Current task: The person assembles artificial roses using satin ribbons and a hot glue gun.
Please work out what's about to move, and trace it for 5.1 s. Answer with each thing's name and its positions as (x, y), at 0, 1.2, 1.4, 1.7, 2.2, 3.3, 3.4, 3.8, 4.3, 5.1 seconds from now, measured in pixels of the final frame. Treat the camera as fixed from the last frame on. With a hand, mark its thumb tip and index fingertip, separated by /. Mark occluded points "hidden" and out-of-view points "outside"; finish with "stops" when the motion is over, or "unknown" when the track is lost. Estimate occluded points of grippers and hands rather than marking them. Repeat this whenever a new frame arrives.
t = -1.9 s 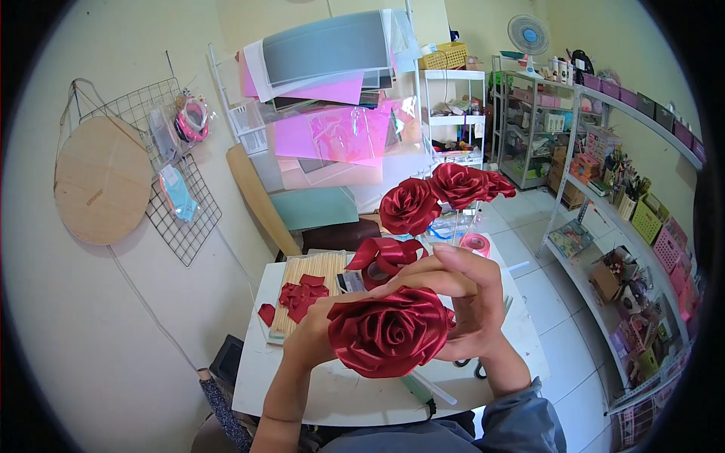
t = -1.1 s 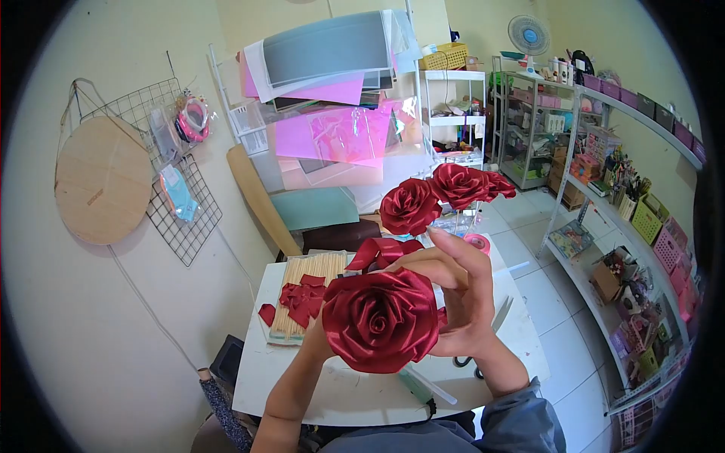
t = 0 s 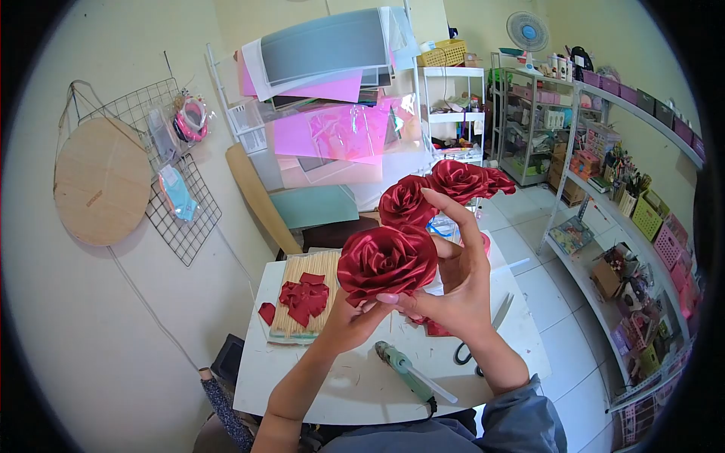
red satin rose on a wooden stick: (387, 264) (379, 251) (377, 251) (377, 254) (367, 272) (366, 339) (365, 339) (364, 334) (337, 257) (361, 275)
left hand: (394, 296)/(402, 288) (390, 293)/(415, 278) (382, 295)/(412, 292) (382, 305)/(412, 309) (356, 323)/(377, 333) (351, 359)/(357, 302) (353, 357)/(362, 305) (347, 339)/(365, 298) (345, 304)/(370, 296) (356, 308)/(347, 260)
right hand: (388, 295)/(431, 194) (401, 278)/(439, 196) (401, 279)/(441, 193) (406, 275)/(445, 194) (398, 292)/(437, 203) (388, 353)/(402, 230) (386, 355)/(402, 232) (383, 352)/(400, 230) (376, 323)/(396, 201) (395, 313)/(396, 204)

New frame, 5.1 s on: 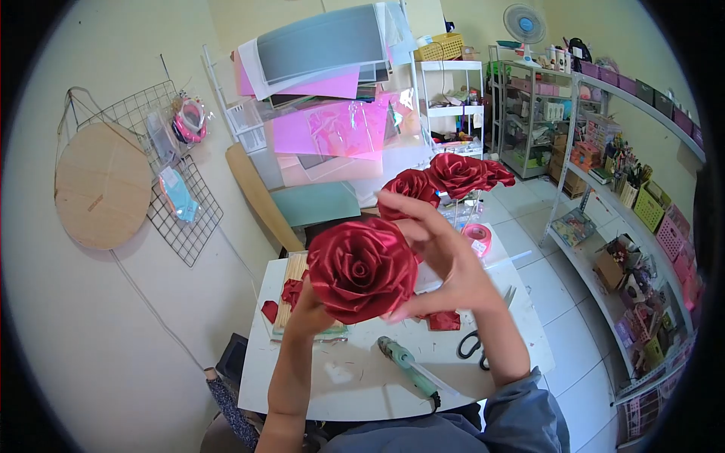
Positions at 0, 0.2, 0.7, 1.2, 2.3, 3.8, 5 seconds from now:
red satin rose on a wooden stick: (360, 270) (343, 268) (331, 352) (336, 361) (289, 332) (308, 334) (291, 327)
red satin ribbon petal: hidden (407, 298) (405, 292) (380, 347) (354, 320) (370, 327) (360, 334)
left hand: (356, 303)/(346, 255) (345, 295)/(328, 254) (335, 358)/(318, 332) (333, 362)/(331, 340) (341, 333)/(332, 323) (355, 339)/(347, 328) (348, 342)/(337, 329)
right hand: (394, 307)/(392, 198) (412, 291)/(401, 271) (416, 299)/(417, 296) (406, 341)/(394, 336) (406, 388)/(408, 357) (393, 383)/(398, 370) (397, 373)/(406, 360)

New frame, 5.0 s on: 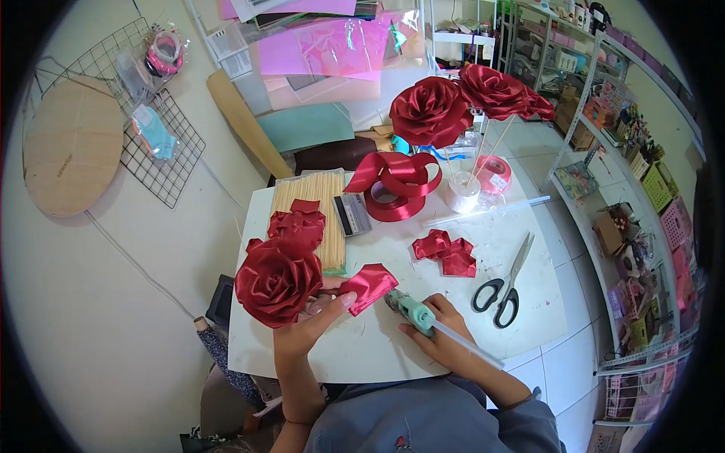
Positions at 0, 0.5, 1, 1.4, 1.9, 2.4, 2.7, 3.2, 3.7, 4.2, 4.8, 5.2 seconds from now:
red satin rose on a wooden stick: (279, 282) (317, 268) (322, 255) (300, 304) (280, 321) (297, 332) (304, 335) (310, 326) (314, 317) (316, 315) (327, 317) (336, 309)
mint green hot glue gun: (412, 311) (414, 337) stops
red satin ribbon petal: (368, 287) (396, 285) (433, 256) (488, 181) (344, 290) (333, 305) (326, 307) (326, 296) (324, 290) hidden hidden hidden
left hand: (353, 299)/(338, 281) (379, 300)/(360, 263) (344, 288)/(311, 244) (287, 299)/(305, 259) (305, 313)/(324, 289) (323, 304)/(341, 273) (360, 306)/(344, 286) (353, 305)/(342, 282) (343, 297)/(335, 272) (348, 305)/(339, 270) (347, 318)/(339, 275) (332, 307)/(336, 267)
right hand: (406, 329)/(416, 313) (460, 278)/(451, 251) (456, 252)/(454, 246) (503, 201)/(510, 187) (369, 296)/(384, 292) (359, 319)/(374, 311) (351, 327)/(366, 324) (346, 320)/(355, 316) (349, 305)/(352, 307) (371, 332)/(352, 317) (360, 332)/(373, 310) (356, 336)/(380, 308)

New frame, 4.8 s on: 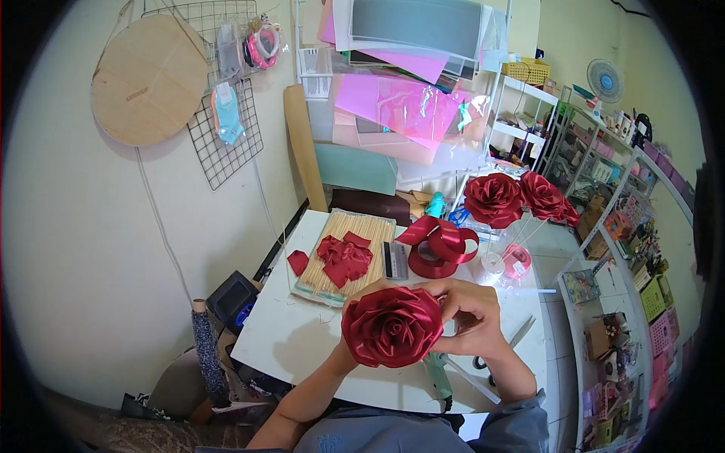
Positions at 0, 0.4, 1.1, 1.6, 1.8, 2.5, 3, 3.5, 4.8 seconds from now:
red satin rose on a wooden stick: (392, 327) (396, 324) (396, 322) (396, 322) (397, 321) (399, 326) (402, 328) (403, 327) (403, 300)
left hand: (405, 332)/(407, 298) (387, 324)/(397, 294) (388, 345)/(388, 293) (393, 325)/(394, 293) (396, 332)/(396, 297) (386, 321)/(395, 298) (389, 305)/(408, 297) (391, 311)/(407, 294) (397, 309)/(395, 275)
right hand: (419, 343)/(436, 327) (414, 346)/(441, 327) (415, 347)/(453, 295) (417, 344)/(440, 265) (415, 340)/(439, 254) (417, 344)/(439, 255) (414, 350)/(439, 259) (416, 346)/(439, 258) (418, 344)/(444, 243)

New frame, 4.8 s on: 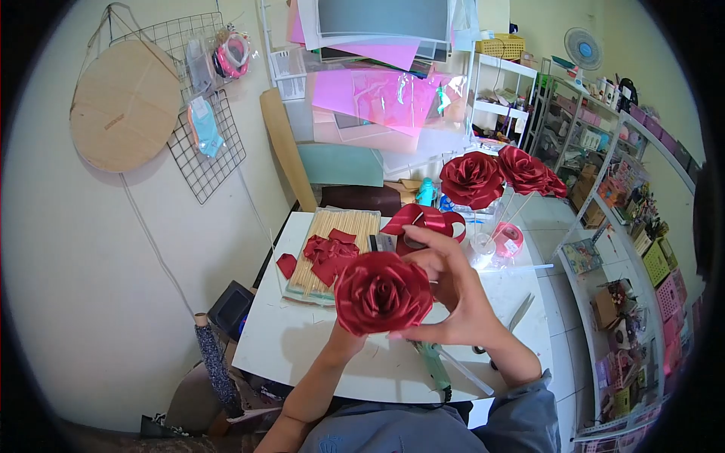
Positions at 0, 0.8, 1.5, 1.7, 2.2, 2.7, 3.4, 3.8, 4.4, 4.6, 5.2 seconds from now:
red satin rose on a wooden stick: (383, 293) (369, 278) (373, 336) (321, 306) (304, 273) (372, 309) (371, 297) (366, 314) (375, 329) (375, 332) (383, 339)
left hand: (381, 302)/(377, 269) (378, 302)/(382, 262) (389, 320)/(397, 302) (355, 313)/(374, 327) (323, 283)/(341, 308) (372, 306)/(385, 290) (366, 296)/(390, 287) (368, 318)/(393, 295) (365, 325)/(385, 303) (369, 328)/(386, 305) unknown
right hand: (399, 337)/(411, 232) (398, 317)/(427, 213) (408, 349)/(422, 248) (401, 343)/(416, 236) (404, 327)/(403, 277) (393, 340)/(384, 280) (400, 324)/(392, 279) (399, 334)/(392, 290) (403, 340)/(410, 307) (404, 343)/(417, 312) (409, 344)/(429, 326)

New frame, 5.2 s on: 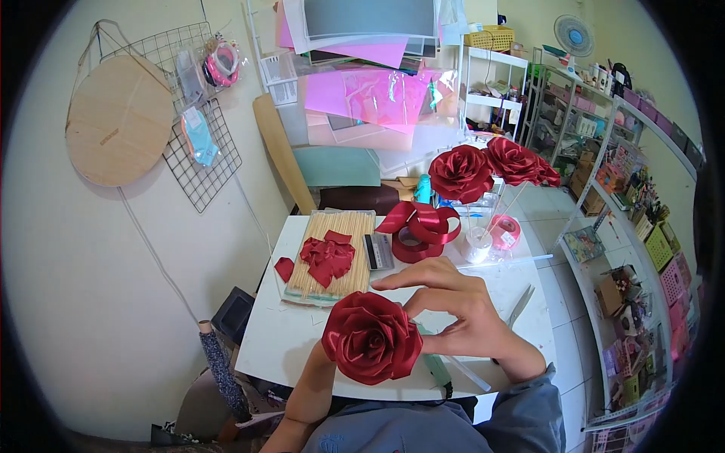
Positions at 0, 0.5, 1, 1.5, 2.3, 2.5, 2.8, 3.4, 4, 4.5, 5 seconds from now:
red satin rose on a wooden stick: (372, 337) (378, 335) (379, 332) (380, 322) (478, 217) (471, 220) (471, 220) (477, 221) (475, 223) (458, 212) (402, 246)
right hand: (399, 342)/(418, 324) (393, 346)/(423, 321) (389, 346)/(416, 318) (389, 341)/(406, 301) (483, 247)/(513, 203) (478, 253)/(501, 220) (472, 247)/(493, 222) (475, 255)/(492, 219) (473, 256)/(493, 219) (478, 261)/(509, 187) (491, 285)/(487, 194)

